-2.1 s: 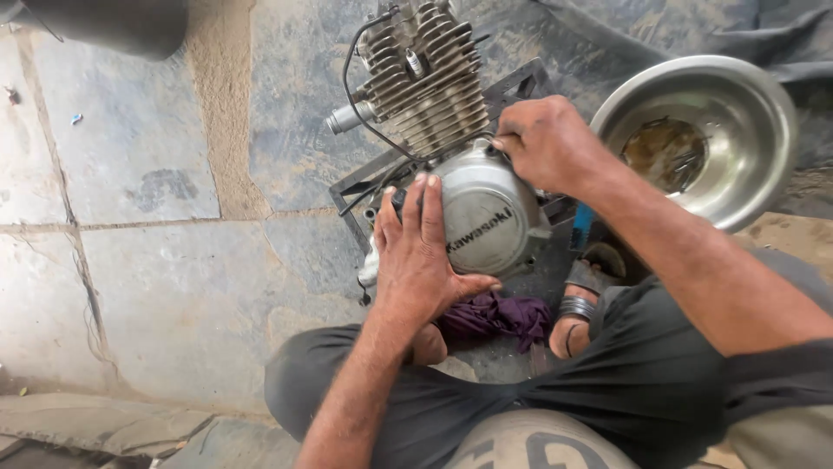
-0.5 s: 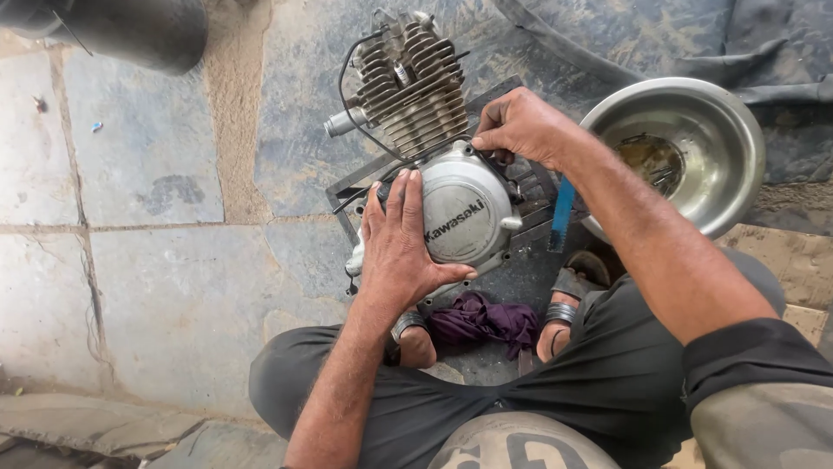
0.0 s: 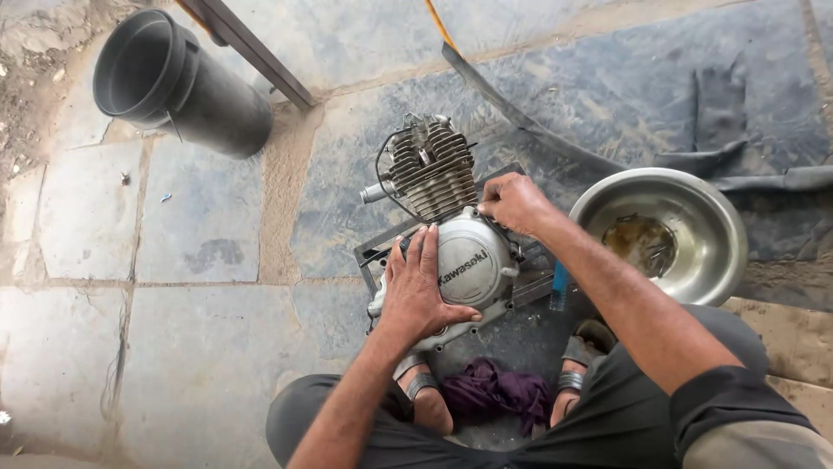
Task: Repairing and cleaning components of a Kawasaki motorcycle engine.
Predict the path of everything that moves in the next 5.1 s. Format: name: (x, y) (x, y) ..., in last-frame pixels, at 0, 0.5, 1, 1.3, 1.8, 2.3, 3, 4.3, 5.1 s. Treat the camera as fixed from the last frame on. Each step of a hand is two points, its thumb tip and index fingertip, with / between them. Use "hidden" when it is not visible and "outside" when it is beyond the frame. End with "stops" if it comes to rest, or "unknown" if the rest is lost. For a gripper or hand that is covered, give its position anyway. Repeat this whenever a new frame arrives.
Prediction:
purple cloth rag: (497, 393) (497, 393) (497, 393) (497, 393) (497, 393) (497, 393) (497, 393) (496, 379) (540, 352)
long steel bolts: hidden hidden hidden hidden hidden hidden hidden (783, 255) (536, 306)
left hand: (480, 323)/(432, 229) (475, 331)/(441, 234) (478, 289)/(449, 221) (476, 263)/(454, 214) (484, 234)/(470, 219) (485, 235)/(465, 197) (487, 237)/(462, 207) (511, 399)/(507, 369) (505, 344)/(521, 321)
right hand: (480, 209)/(486, 209) (488, 213)/(495, 209) (501, 212)/(502, 204) (694, 247)/(704, 250) outside (682, 379)/(686, 383) (622, 287)/(615, 270) (807, 271)/(815, 260) (554, 316)/(554, 313)

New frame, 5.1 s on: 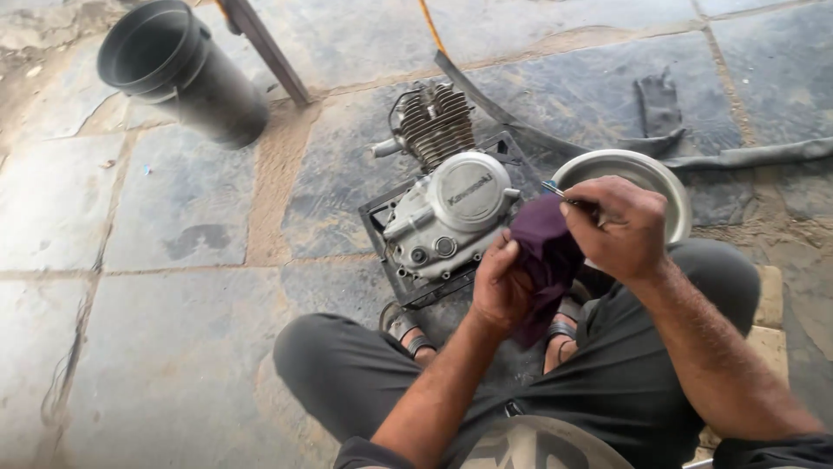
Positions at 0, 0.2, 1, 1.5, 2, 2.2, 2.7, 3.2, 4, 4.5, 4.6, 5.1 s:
purple cloth rag: (545, 258) (503, 201) (459, 198) (451, 204) (459, 210) (459, 221) (475, 225) (452, 224) (428, 220) (439, 225) (442, 223) (452, 217)
long steel bolts: (554, 190) (519, 207) hidden hidden hidden hidden hidden (486, 212) (460, 173) (462, 194) (465, 198) hidden
left hand: (517, 244)/(530, 227) (478, 216)/(487, 187) (464, 186)/(472, 190) (445, 199)/(464, 209) (480, 250)/(471, 223) (484, 246)/(481, 244) (465, 218)/(485, 217) (460, 210)/(472, 211) (364, 190)/(441, 175) (390, 199)/(449, 193) (393, 197)/(452, 196) (409, 187)/(460, 188)
right hand: (570, 199)/(572, 193) (517, 205)/(517, 196) (474, 194)/(469, 188) (472, 240)/(483, 233) (499, 223)/(497, 214) (499, 224)/(496, 220) (487, 219)/(480, 210) (471, 229)/(459, 207) (479, 198)/(473, 175) (466, 207)/(461, 181) (464, 213)/(457, 184) (467, 199)/(469, 191)

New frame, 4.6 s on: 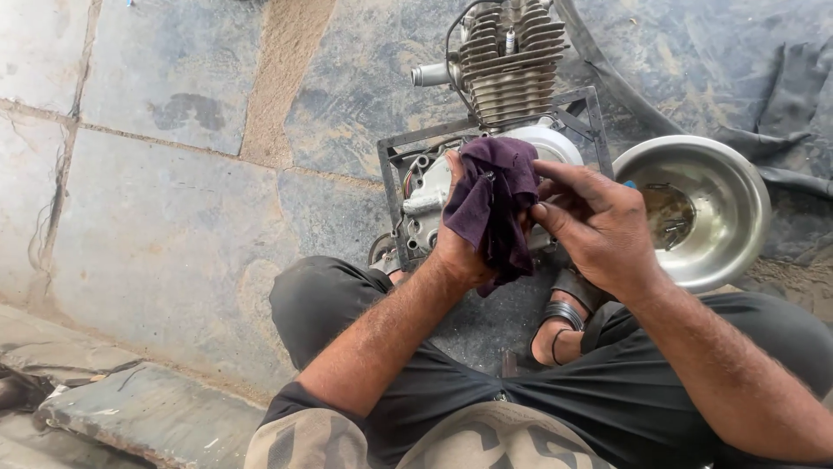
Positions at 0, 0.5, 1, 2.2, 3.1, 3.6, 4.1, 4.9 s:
purple cloth rag: (495, 202) (511, 201) (511, 196) (519, 202) (516, 193) (515, 188) (515, 183) (508, 196)
long steel bolts: (541, 190) hidden hidden hidden (574, 173) (570, 177) (562, 172) (541, 215)
left hand: (442, 158)/(518, 173) (470, 156)/(530, 165) (497, 175)/(524, 184) (516, 176)/(555, 185) (487, 158)/(517, 160) (486, 156)/(522, 163) (524, 171)/(531, 170) (523, 204)/(527, 203)
right hand: (536, 209)/(534, 168) (552, 202)/(559, 192) (552, 226)/(543, 189) (530, 202)/(542, 185) (578, 173)/(613, 126) (581, 179)/(604, 120) (572, 178)/(602, 113) (548, 226)/(554, 191)

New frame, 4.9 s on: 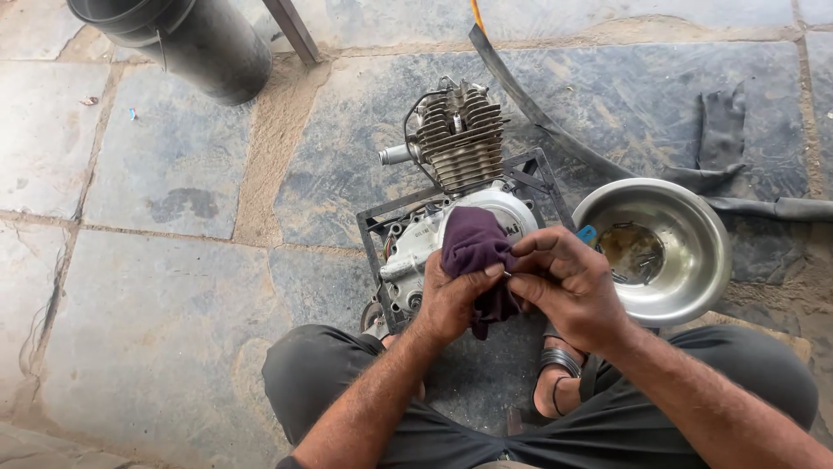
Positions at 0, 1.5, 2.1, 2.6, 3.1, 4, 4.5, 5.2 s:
purple cloth rag: (478, 258) (492, 279) (485, 264) (485, 275) (484, 266) (431, 235) (442, 225) (479, 235)
long steel bolts: (508, 274) (513, 274) hidden hidden (524, 264) (589, 212) (577, 239) (559, 223)
left hand: (492, 264)/(496, 262) (500, 249)/(511, 260) (525, 292)/(500, 266) (491, 241)/(502, 251) (513, 257)/(515, 255) (440, 203)/(440, 204) (470, 215)/(447, 204) (510, 254)/(475, 230)
right hand: (515, 283)/(516, 251) (518, 287)/(516, 280) (521, 276)/(513, 293) (517, 283)/(508, 270) (530, 283)/(521, 280) (594, 212)/(595, 198) (575, 236)/(585, 228) (565, 221)/(562, 222)

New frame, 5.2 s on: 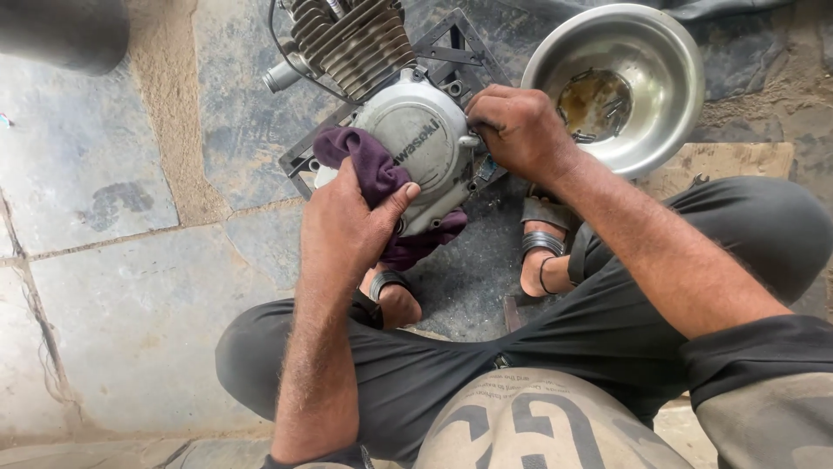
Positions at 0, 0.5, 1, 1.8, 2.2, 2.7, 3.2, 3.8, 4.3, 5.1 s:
purple cloth rag: (377, 180) (379, 170) (386, 157) (376, 179) (383, 188) (385, 185) (381, 185) (378, 184) (376, 185) (375, 192)
left hand: (418, 190)/(375, 173) (424, 187)/(373, 175) (431, 184)/(378, 164) (420, 195)/(366, 182) (429, 203)/(377, 186) (433, 200)/(381, 186) (431, 199)/(383, 184) (426, 201)/(375, 188) (426, 204)/(377, 186) (412, 206)/(368, 187)
right hand: (477, 117)/(472, 121) (585, 8)/(580, 14) unknown

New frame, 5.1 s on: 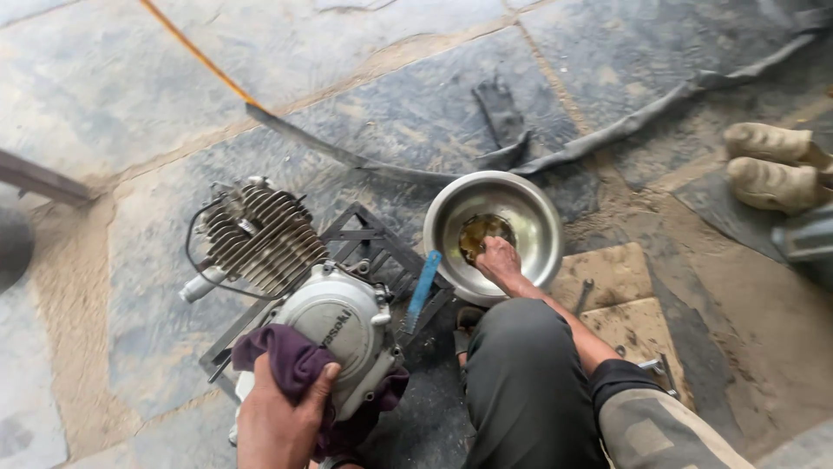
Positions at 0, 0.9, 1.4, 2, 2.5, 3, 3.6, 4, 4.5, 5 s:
purple cloth rag: (294, 362) (268, 435) (266, 414) (297, 394) (301, 389) (313, 403) (341, 408) (320, 422) (320, 425) (322, 419)
dark oily bolt: hidden (438, 204) (349, 282) (321, 325) (311, 378) (302, 383) hidden hidden hidden hidden
left hand: (333, 368)/(288, 358) (204, 417)/(168, 394) (211, 416)/(207, 381) (286, 396)/(256, 358) (295, 385)/(273, 371) (255, 377)/(271, 363) (308, 376)/(317, 350) (273, 385)/(275, 359) (279, 382)/(277, 359) (279, 375)/(297, 384)
right hand: (486, 255)/(485, 247) (453, 201)/(450, 187) (366, 291)/(365, 283) (341, 326)/(339, 314) (331, 374)/(320, 375) (321, 393)/(311, 395) (326, 380)/(288, 349) (316, 389)/(285, 341) (330, 384)/(334, 372) (326, 399)/(336, 392)

